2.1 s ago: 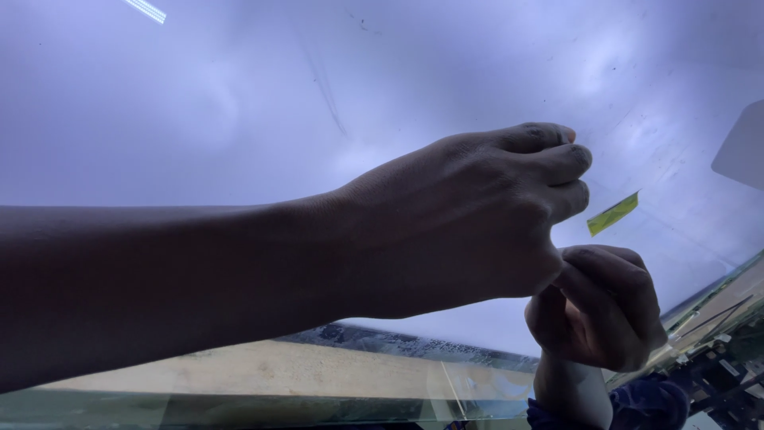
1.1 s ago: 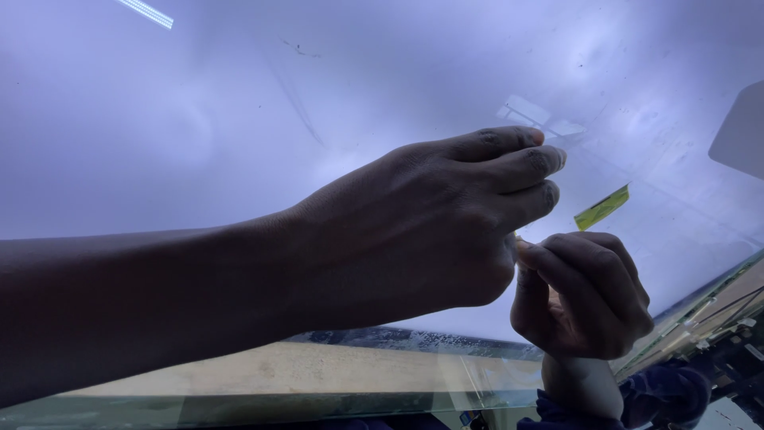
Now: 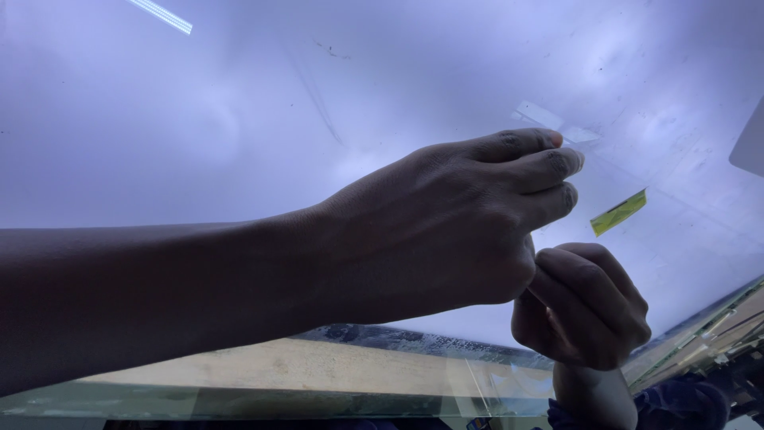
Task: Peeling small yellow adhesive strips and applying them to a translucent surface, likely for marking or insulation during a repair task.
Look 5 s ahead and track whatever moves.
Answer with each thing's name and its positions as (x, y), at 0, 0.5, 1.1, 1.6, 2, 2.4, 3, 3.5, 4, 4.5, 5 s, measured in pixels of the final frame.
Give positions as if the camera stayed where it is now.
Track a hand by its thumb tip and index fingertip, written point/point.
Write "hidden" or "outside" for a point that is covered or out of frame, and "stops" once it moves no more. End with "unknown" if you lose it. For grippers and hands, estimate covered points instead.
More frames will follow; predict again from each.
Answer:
yellow film strip: (618, 213) (618, 213) (618, 213) (618, 213) (618, 213) (618, 213) (570, 233) (556, 249) (544, 247) (538, 237) (549, 245)
yellow film strip: hidden hidden hidden hidden (507, 258) (504, 243) (517, 222) stops
small white cotton wad: hidden hidden hidden hidden (526, 294) (534, 295) (578, 304) (636, 284) (663, 274) outside hidden
left hand: (543, 227)/(467, 263) (529, 232)/(469, 265) (538, 238)/(469, 280) (541, 241)/(473, 267) (572, 248)/(552, 251) (587, 244)/(590, 251) (603, 266)/(589, 259) (530, 262)/(592, 255) (545, 265)/(553, 258) (527, 281)/(580, 273) (534, 312)/(565, 307)
right hand: (544, 262)/(530, 268) (537, 268)/(524, 270) (511, 272)/(510, 275) (514, 271)/(503, 285) (550, 289)/(537, 293) (564, 284)/(545, 297) (603, 310)/(590, 307) (661, 292)/(649, 285) (689, 283)/(675, 271) outside outside

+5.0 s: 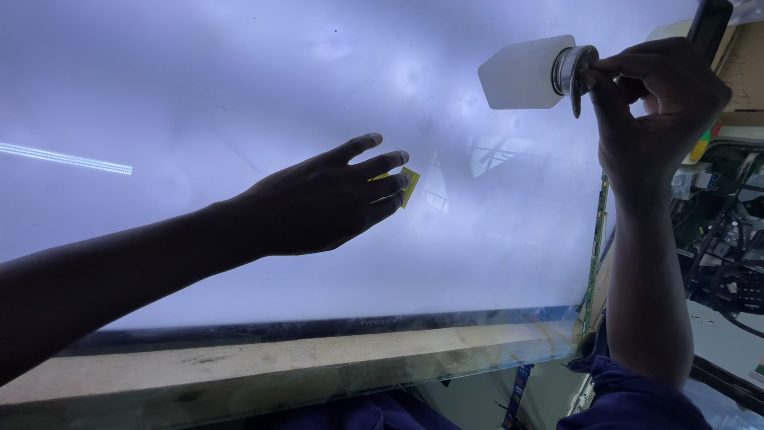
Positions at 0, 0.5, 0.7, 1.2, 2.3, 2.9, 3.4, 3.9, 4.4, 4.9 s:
left hand: (375, 201)/(395, 195) (378, 205)/(393, 198) (376, 204)/(391, 196) (376, 197)/(399, 186) (367, 187)/(342, 212) (373, 191)/(346, 213) (370, 183)/(342, 207) (374, 189)/(347, 215) (370, 182)/(344, 206) (374, 185)/(354, 205)
right hand: (591, 60)/(595, 68) (603, 58)/(598, 64) (598, 61)/(592, 67) (610, 145)/(612, 146) (409, 200)/(404, 205) (409, 199)/(405, 205) (406, 201)/(405, 206) (410, 200)/(404, 206) (408, 199)/(403, 205) (409, 193)/(404, 197)

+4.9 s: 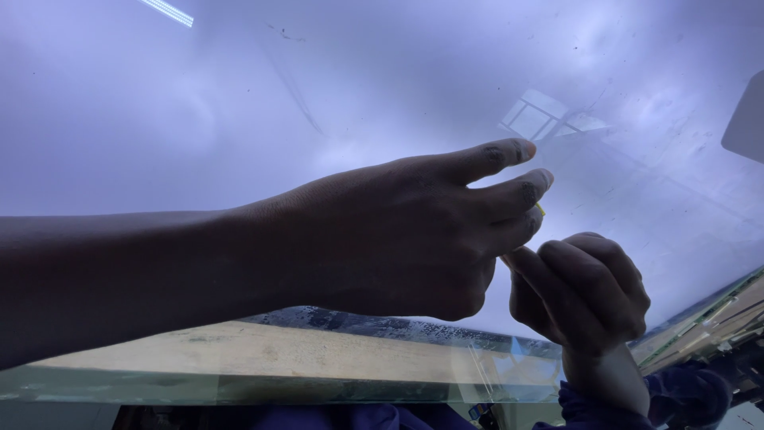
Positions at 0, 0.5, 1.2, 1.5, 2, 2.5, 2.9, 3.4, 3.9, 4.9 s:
yellow film strip: (540, 210) (543, 209) (551, 208) (549, 209) (554, 206) (557, 208) stops
left hand: (487, 232)/(440, 245) (501, 229)/(460, 232) (508, 225)/(465, 230) (507, 229)/(470, 232) (513, 221)/(455, 233) (515, 224)/(475, 226) (519, 226)/(475, 230) (515, 220)/(474, 228) (520, 219)/(468, 230) (522, 225)/(478, 232)
right hand: (523, 243)/(515, 248) (534, 244)/(525, 246) (543, 237)/(533, 243) (544, 238)/(534, 245) (536, 231)/(530, 240) (539, 239)/(541, 244) (551, 240)/(548, 247) (560, 232)/(553, 243) (542, 236)/(533, 247) (525, 234)/(527, 247)

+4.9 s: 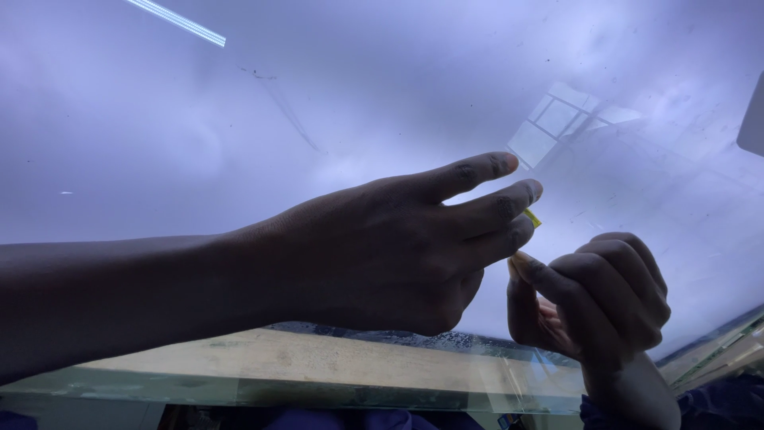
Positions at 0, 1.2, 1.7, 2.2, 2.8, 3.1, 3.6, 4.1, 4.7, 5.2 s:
yellow film strip: (532, 220) (536, 220) (536, 219) (537, 220) (544, 225) (547, 222) (544, 223) (547, 222) stops
left hand: (492, 236)/(455, 242) (491, 235)/(469, 233) (493, 237)/(465, 232) (497, 240)/(479, 231) (513, 260)/(517, 241) (498, 260)/(520, 229) (500, 259)/(527, 225) (507, 257)/(505, 226) (504, 258)/(505, 228) (509, 256)/(527, 226)
right hand: (510, 241)/(514, 255) (539, 236)/(535, 252) (530, 230)/(535, 246) (550, 237)/(550, 254) (555, 234)/(555, 251) (556, 228)/(560, 245) (555, 232)/(553, 253) (534, 228)/(539, 244) (533, 227)/(540, 246) (558, 226)/(558, 252)

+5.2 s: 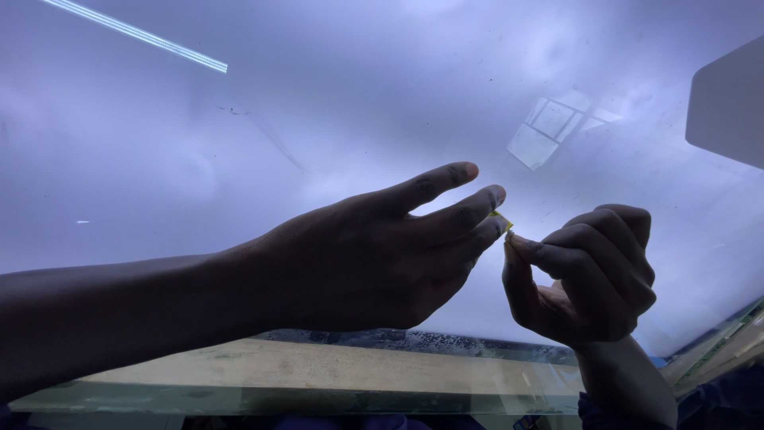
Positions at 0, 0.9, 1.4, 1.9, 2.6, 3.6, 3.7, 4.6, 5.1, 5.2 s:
yellow film strip: (503, 222) (506, 222) (507, 221) (509, 221) (506, 223) (522, 221) (530, 228) (526, 228) stops
small white cotton wad: (510, 235) (508, 238) (515, 231) (516, 228) (521, 225) (525, 225) (544, 229) (529, 234) (517, 230) (519, 232)
left hand: (467, 257)/(486, 229) (472, 249)/(494, 223) (475, 251)/(487, 226) (474, 253)/(485, 226) (472, 256)/(494, 224) (484, 253)/(510, 223) (495, 256)/(517, 231) (492, 252)/(515, 232) stops
right hand: (520, 228)/(522, 252) (517, 229)/(523, 249) (525, 225)/(527, 250) (526, 221)/(530, 250) (528, 223)/(534, 247) (537, 217)/(539, 247) (557, 221)/(560, 257) (537, 235)/(535, 240) (557, 233)/(523, 230) (550, 234)/(525, 233)

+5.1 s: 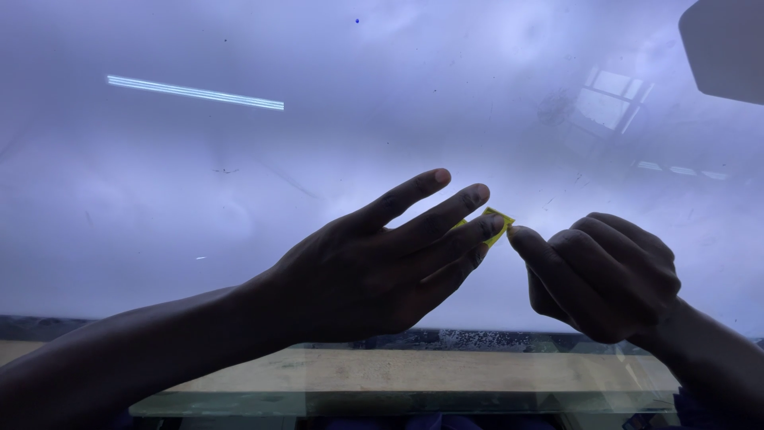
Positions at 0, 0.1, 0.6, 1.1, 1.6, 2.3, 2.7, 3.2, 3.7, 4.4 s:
yellow film strip: (499, 225) (497, 225) (492, 224) (489, 225) (489, 225) (484, 224) (487, 223) (484, 223) stops
left hand: (464, 259)/(489, 233) (463, 254)/(488, 234) (458, 256)/(481, 230) (457, 260)/(483, 228) (455, 256)/(478, 230) (454, 256)/(477, 230) (456, 255)/(474, 229) (456, 256)/(475, 230) (460, 256)/(478, 226) (453, 255)/(473, 231)
right hand: (556, 225)/(513, 228) (548, 227)/(517, 231) (550, 222)/(517, 232) (543, 214)/(504, 223) (543, 225)/(518, 233) (529, 234)/(506, 238) (531, 221)/(493, 228) (531, 232)/(503, 234) (521, 224)/(493, 236) (510, 228)/(486, 235)

